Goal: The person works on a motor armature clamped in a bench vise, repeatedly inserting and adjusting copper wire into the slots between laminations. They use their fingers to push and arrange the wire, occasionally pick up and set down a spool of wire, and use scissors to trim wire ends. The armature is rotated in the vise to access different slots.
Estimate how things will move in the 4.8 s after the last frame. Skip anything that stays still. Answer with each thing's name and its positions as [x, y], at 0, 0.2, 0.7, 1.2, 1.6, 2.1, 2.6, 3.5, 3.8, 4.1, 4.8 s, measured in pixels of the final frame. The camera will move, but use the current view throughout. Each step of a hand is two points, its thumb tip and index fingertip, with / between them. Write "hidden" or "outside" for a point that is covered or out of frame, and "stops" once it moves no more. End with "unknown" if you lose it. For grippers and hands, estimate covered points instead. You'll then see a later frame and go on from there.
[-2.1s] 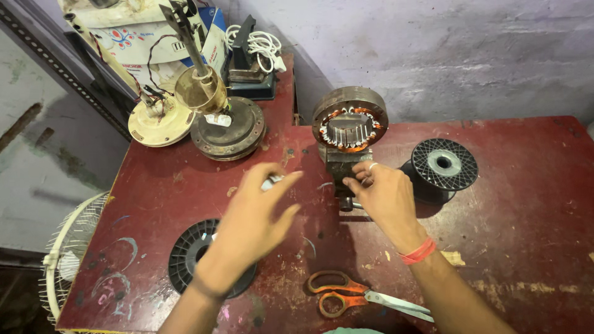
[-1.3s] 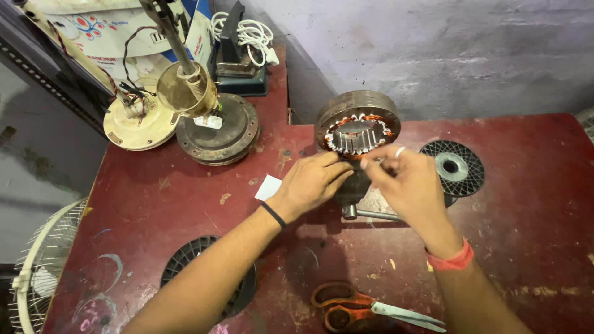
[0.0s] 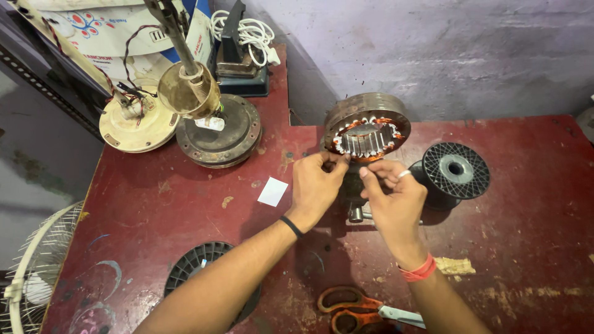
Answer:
thin copper wire strand: [355, 164] [353, 158] [350, 151] [347, 150] [347, 149] [354, 144] [352, 139] [356, 161] [352, 161] [357, 166] [354, 175]
left hand: [346, 156]/[341, 161] [343, 159]/[336, 162] [331, 161]/[332, 115] [337, 166]/[343, 125] [341, 163]/[343, 122] [343, 160]/[344, 124] [340, 161]/[347, 130] [341, 159]/[346, 129] [340, 157]/[345, 127] [342, 157]/[346, 127] [349, 165]/[346, 125]
right hand: [364, 168]/[369, 163] [357, 163]/[360, 154] [351, 156]/[356, 148] [349, 155]/[355, 142] [350, 154]/[353, 136] [363, 144]/[355, 130] [359, 139]/[355, 126] [362, 163]/[366, 167] [355, 163]/[360, 171] [361, 169]/[362, 178] [355, 181]/[355, 191]

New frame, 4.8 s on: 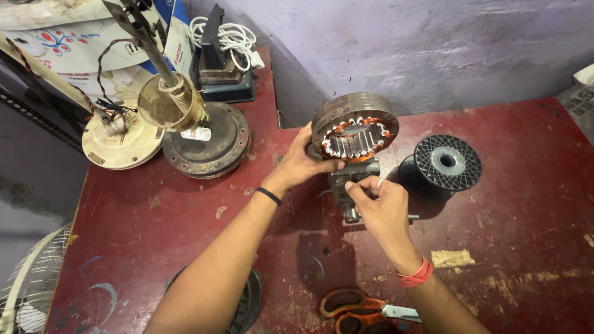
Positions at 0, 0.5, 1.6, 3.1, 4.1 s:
thin copper wire strand: [348, 177] [355, 171] [355, 172] [357, 157] [358, 156]
left hand: [342, 168]/[336, 127] [337, 165]/[335, 126] [337, 161]/[336, 131] [347, 151]/[331, 117] [345, 152]/[334, 115]
right hand: [350, 184]/[351, 193] [359, 177]/[370, 177] [356, 181]/[359, 182] [348, 109]/[334, 109] [382, 104]/[335, 117]

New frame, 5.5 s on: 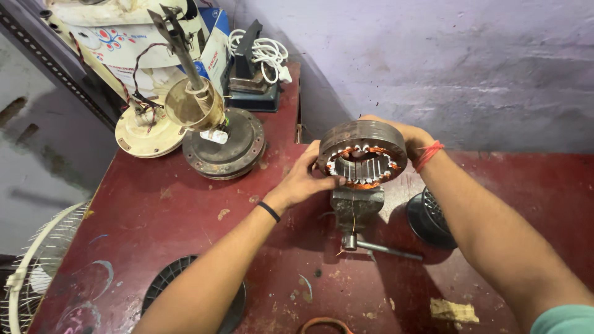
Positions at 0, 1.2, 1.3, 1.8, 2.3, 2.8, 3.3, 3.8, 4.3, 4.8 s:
thin copper wire strand: [354, 204] [354, 202] [354, 202] [354, 203] [352, 200] [354, 200] [350, 199] [356, 206] [358, 209] [358, 221]
right hand: [353, 141]/[336, 138] [362, 149]/[358, 147] [360, 147]/[354, 144] [366, 159]/[360, 155] [361, 133]/[354, 132] [349, 145]/[334, 147] [348, 152]/[330, 149] [351, 146]/[332, 145] [347, 146]/[331, 147] [364, 160]/[344, 137]

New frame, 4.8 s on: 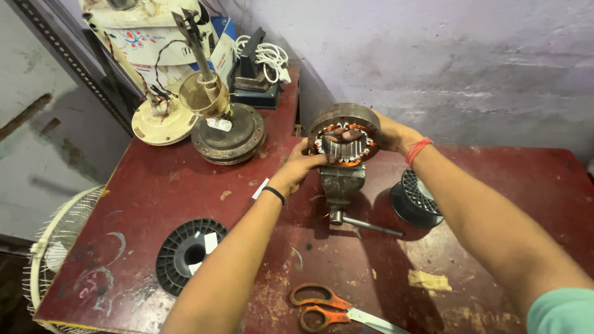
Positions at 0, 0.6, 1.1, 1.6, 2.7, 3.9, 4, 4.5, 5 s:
thin copper wire strand: [338, 184] [341, 183] [340, 176] [339, 179] [341, 155] [340, 176] [340, 176] [336, 168] [329, 164]
left hand: [330, 160]/[327, 141] [339, 160]/[331, 140] [339, 158]/[334, 138] [340, 161]/[332, 137] [346, 191]/[337, 149] [339, 185]/[328, 156] [333, 183]/[324, 160] [326, 166]/[309, 111] [324, 166]/[330, 141]
right hand: [346, 136]/[330, 119] [343, 134]/[329, 128] [357, 116]/[350, 115] [402, 150]/[403, 144] [349, 130]/[348, 134] [368, 110]/[362, 107] [406, 116]/[408, 114] [333, 182]/[347, 147] [332, 172]/[333, 148]

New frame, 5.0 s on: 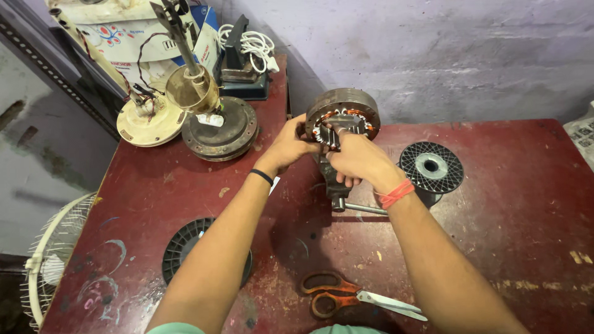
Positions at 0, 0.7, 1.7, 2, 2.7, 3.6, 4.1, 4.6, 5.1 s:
thin copper wire strand: [329, 147] [326, 144] [325, 147] [328, 151] [328, 144] [332, 183] [320, 185] [322, 213] [319, 210]
left hand: [323, 150]/[326, 124] [322, 149]/[326, 126] [322, 152]/[324, 123] [321, 152]/[324, 125] [320, 151]/[323, 129] [324, 151]/[329, 129] [324, 148]/[329, 125] [322, 148]/[325, 125] [308, 169]/[318, 133]
right hand: [332, 154]/[330, 130] [328, 147]/[330, 127] [330, 153]/[327, 127] [333, 151]/[329, 128] [333, 148]/[329, 127] [341, 221]/[337, 224] [327, 173]/[340, 190] [316, 283]/[321, 288] [313, 287]/[320, 295]

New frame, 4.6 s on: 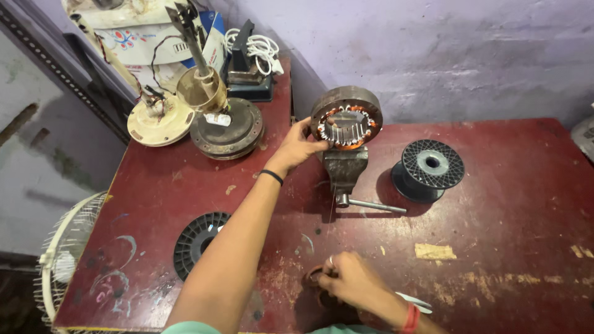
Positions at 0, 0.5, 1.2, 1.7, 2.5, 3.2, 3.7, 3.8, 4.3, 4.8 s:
thin copper wire strand: [330, 209] [328, 206] [352, 185] [350, 154] [336, 133] [344, 129] [343, 127] [343, 127] [344, 135] [345, 138]
left hand: [329, 145]/[333, 122] [317, 164]/[326, 130] [338, 176]/[339, 170] [329, 150]/[324, 149] [323, 138]/[315, 138] [307, 106]/[320, 114] [331, 147]/[338, 112] [332, 149]/[336, 110] [329, 153]/[334, 108] [335, 147]/[338, 113]
right hand: [325, 277]/[330, 282] [323, 280]/[330, 288] [373, 194]/[367, 196] [377, 151]/[369, 160] [344, 129]/[347, 133] [343, 128]/[349, 132] [345, 130]/[347, 130] [344, 130]/[348, 129] [345, 137]/[349, 136] [346, 142]/[350, 141]

